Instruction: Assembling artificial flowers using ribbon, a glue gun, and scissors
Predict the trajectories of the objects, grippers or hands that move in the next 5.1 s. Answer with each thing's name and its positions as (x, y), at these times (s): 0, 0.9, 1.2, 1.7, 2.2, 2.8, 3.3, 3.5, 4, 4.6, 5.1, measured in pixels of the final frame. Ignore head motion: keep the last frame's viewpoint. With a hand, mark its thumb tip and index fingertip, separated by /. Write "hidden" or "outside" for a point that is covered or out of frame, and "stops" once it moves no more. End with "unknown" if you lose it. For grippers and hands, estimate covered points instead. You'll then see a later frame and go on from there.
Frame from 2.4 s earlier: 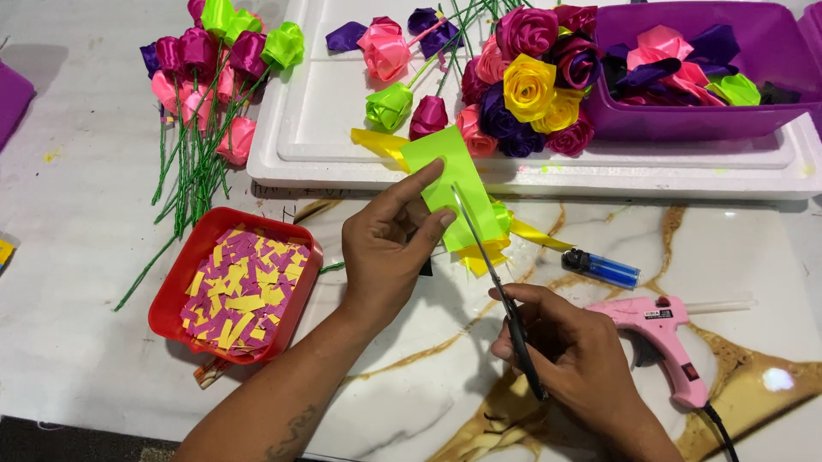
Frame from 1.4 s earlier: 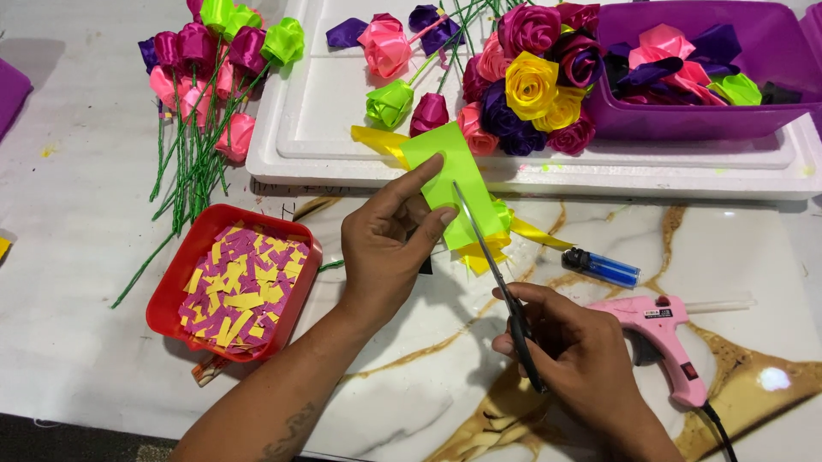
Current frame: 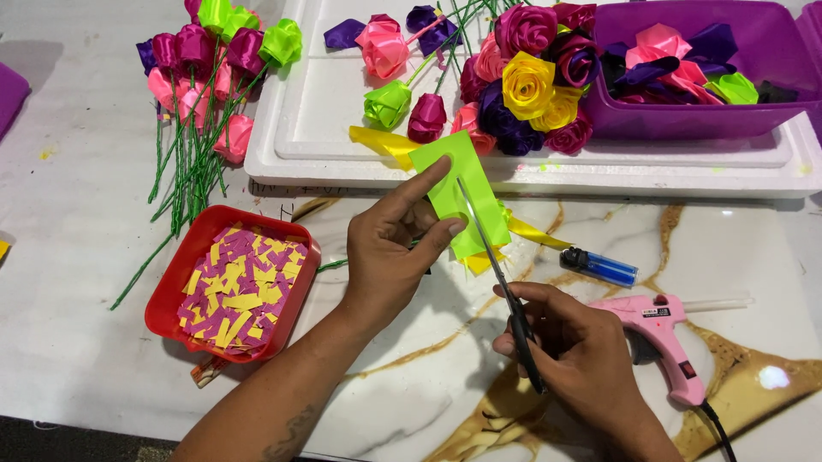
black-handled scissors: (506, 290) (510, 289) (511, 286) (514, 287) (515, 286) (516, 286) (514, 283) (514, 282) (513, 277) (627, 261) (694, 245)
wide lime green ribbon strip: (456, 196) (464, 206) (468, 214) (472, 221) (472, 222) (473, 223) (472, 223) (472, 224) (473, 222) (473, 226) (453, 241)
left hand: (462, 221)/(441, 161) (469, 229)/(447, 163) (476, 236)/(453, 164) (481, 243)/(456, 164) (484, 246)/(457, 160) (490, 249)/(461, 158) (490, 250)/(461, 158) (488, 251)/(460, 158) (487, 248)/(461, 158) (481, 240)/(458, 160) (453, 216)/(463, 182)
right hand: (512, 334)/(504, 293) (505, 336)/(502, 290) (509, 332)/(505, 287) (504, 337)/(506, 287) (509, 333)/(510, 286) (501, 338)/(509, 286) (504, 332)/(508, 286) (503, 330)/(508, 286) (499, 329)/(506, 285) (626, 317)/(621, 253) (719, 276)/(714, 266)

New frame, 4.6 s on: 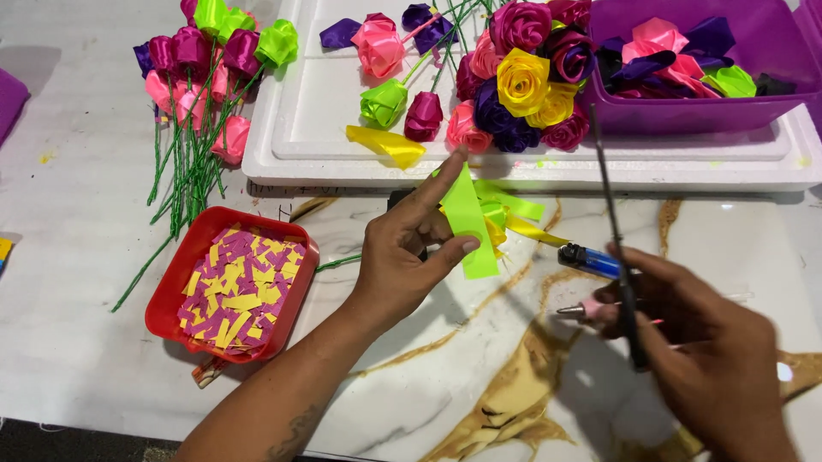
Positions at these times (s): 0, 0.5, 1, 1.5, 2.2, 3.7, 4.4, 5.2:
black-handled scissors: (620, 257) (691, 240) (706, 233) (713, 226) stops
wide lime green ribbon strip: (469, 223) (449, 239) (449, 237) (454, 231) (489, 266) (489, 269) (495, 276) (505, 290)
blue lighter: (595, 261) (595, 261) (595, 261) (593, 259) (546, 272) (525, 287) (560, 268) (566, 265)
left hand: (476, 237)/(453, 158) (449, 214)/(458, 180) (449, 215)/(436, 153) (450, 212)/(458, 222) (484, 257)/(460, 280) (484, 260)/(459, 282) (497, 259)/(495, 251) (506, 270)/(514, 238)
right hand: (624, 312)/(617, 249) (718, 270)/(713, 261) (761, 270)/(733, 232) (593, 311)/(587, 244) (553, 242)/(524, 267) (535, 264)/(528, 272) (510, 267)/(514, 265) (577, 237)/(559, 232)

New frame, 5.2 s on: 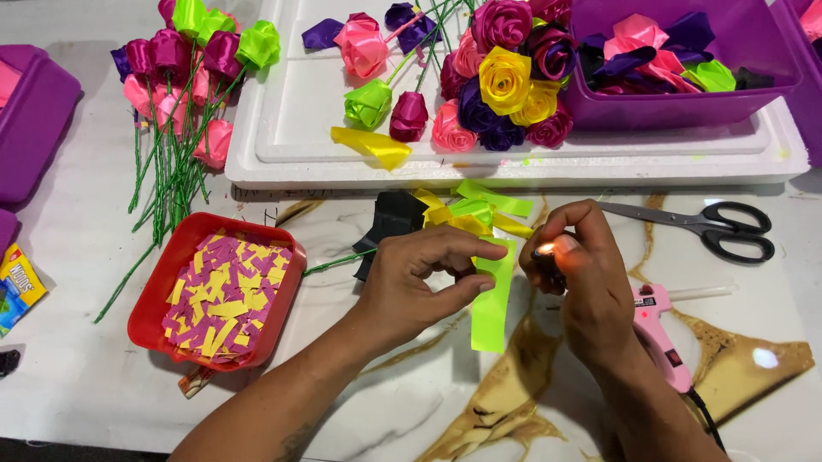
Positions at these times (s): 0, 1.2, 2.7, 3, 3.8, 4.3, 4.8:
wide lime green ribbon strip: (492, 295) (482, 288) (462, 253) (486, 247) (482, 272) (486, 291) (487, 293)
blue lighter: (551, 269) (515, 274) (517, 296) (570, 264) (546, 271) (534, 273) (520, 280)
left hand: (492, 274)/(500, 242) (481, 268)/(487, 232) (449, 236)/(420, 180) (470, 261)/(474, 200) (475, 261)/(474, 268) (472, 281)/(469, 290) (474, 283)/(468, 292)
right hand: (563, 239)/(545, 234) (532, 260)/(524, 254) (462, 293)/(476, 280) (520, 251)/(530, 258) (524, 262)/(511, 250) (548, 251)/(536, 252) (534, 258)/(529, 256)

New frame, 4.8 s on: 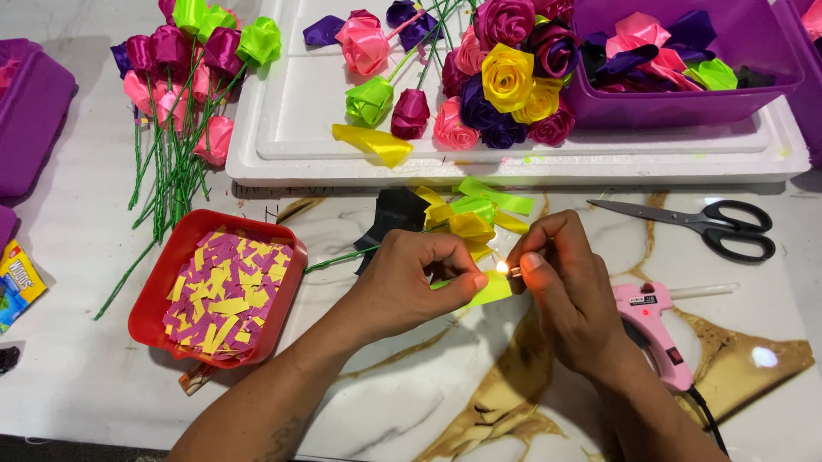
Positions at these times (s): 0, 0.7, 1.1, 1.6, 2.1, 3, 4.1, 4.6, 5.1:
wide lime green ribbon strip: (487, 289) (479, 277) (483, 265) (500, 261) (514, 226) (491, 257) (505, 323) (499, 320) (495, 345)
blue lighter: (520, 276) (544, 245) (672, 241) (696, 256) stops
yellow and green ribbon rose with wire stem: (461, 219) (461, 219) (461, 219) (461, 219) (461, 219) (461, 219) (461, 219) (470, 225) (395, 182)
left hand: (474, 279)/(468, 288) (466, 268)/(465, 273) (471, 258)/(477, 258) (486, 260)/(484, 228) (466, 252)/(462, 187) (476, 247)/(471, 231) (484, 320)/(482, 292) (467, 249)/(460, 192) (415, 218)/(363, 151)
right hand: (534, 255)/(528, 253) (569, 238)/(550, 219) (658, 249)/(648, 224) (513, 264)/(510, 236) (560, 221)/(564, 218) (587, 331)/(598, 276) (639, 358)/(670, 323) (537, 358)/(523, 321) (534, 328)/(514, 320)

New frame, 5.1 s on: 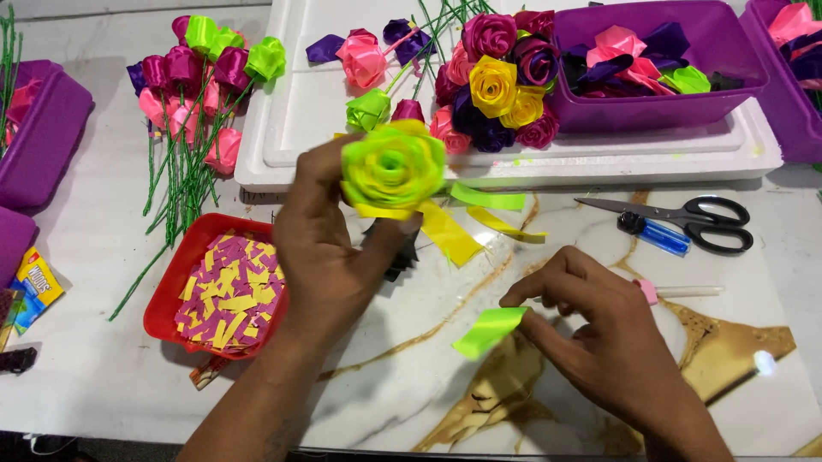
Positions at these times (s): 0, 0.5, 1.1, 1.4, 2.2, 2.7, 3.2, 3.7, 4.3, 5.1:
wide lime green ribbon strip: (489, 331) (511, 274) (534, 206) (508, 221) (524, 240) (503, 246) (510, 242) (507, 244) (501, 233) (499, 227)
yellow and green ribbon rose with wire stem: (393, 171) (339, 191) (468, 241) (465, 242) (466, 236) (461, 236) (459, 238) (459, 238) stops
left hand: (412, 208)/(366, 149) (353, 224)/(292, 152) (459, 244)/(480, 204) (461, 245)/(477, 199) (465, 248)/(467, 205) (457, 246)/(462, 201) (462, 263)/(461, 207) (464, 257)/(460, 206) (452, 251)/(461, 203) (451, 252)/(459, 202)
right hand: (526, 315)/(507, 307) (460, 268)/(460, 263) (518, 203)/(531, 182) (537, 223)/(559, 219) (521, 253)/(522, 226) (499, 259)/(506, 237) (494, 252)/(498, 232) (492, 251)/(508, 225) (501, 238)/(530, 206) (510, 224)/(534, 200)

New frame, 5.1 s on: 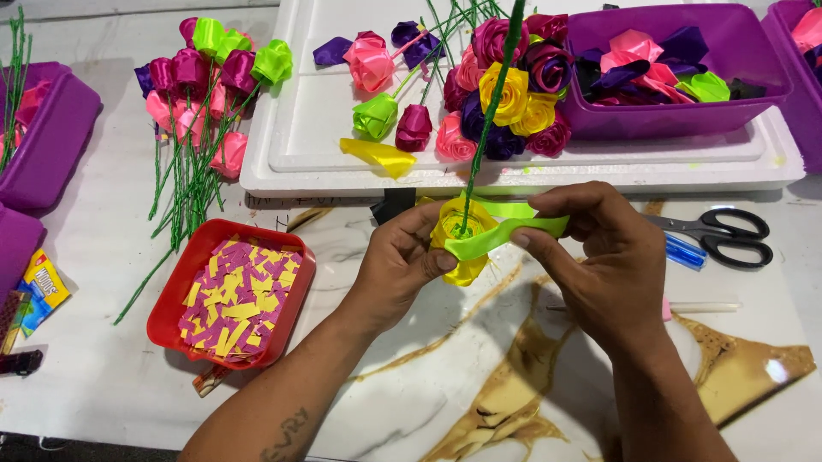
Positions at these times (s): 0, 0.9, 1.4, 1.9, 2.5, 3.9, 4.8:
wide lime green ribbon strip: (503, 235) (496, 247) (502, 237) (576, 177) (492, 296) (508, 267) (482, 218)
yellow and green ribbon rose with wire stem: (462, 239) (459, 233) (457, 229) (452, 217) (428, 203) (452, 270) (452, 270)
left hand: (454, 260)/(463, 207) (451, 257)/(454, 207) (456, 250)/(452, 200) (454, 239)/(441, 189) (438, 218)/(422, 177) (488, 275)/(483, 272) (452, 235)/(457, 228)
right hand: (516, 231)/(540, 207) (506, 264)/(524, 228) (521, 239)/(531, 214) (595, 186)/(614, 177) (499, 293)/(493, 272) (538, 269)/(542, 273) (745, 241)/(708, 204)

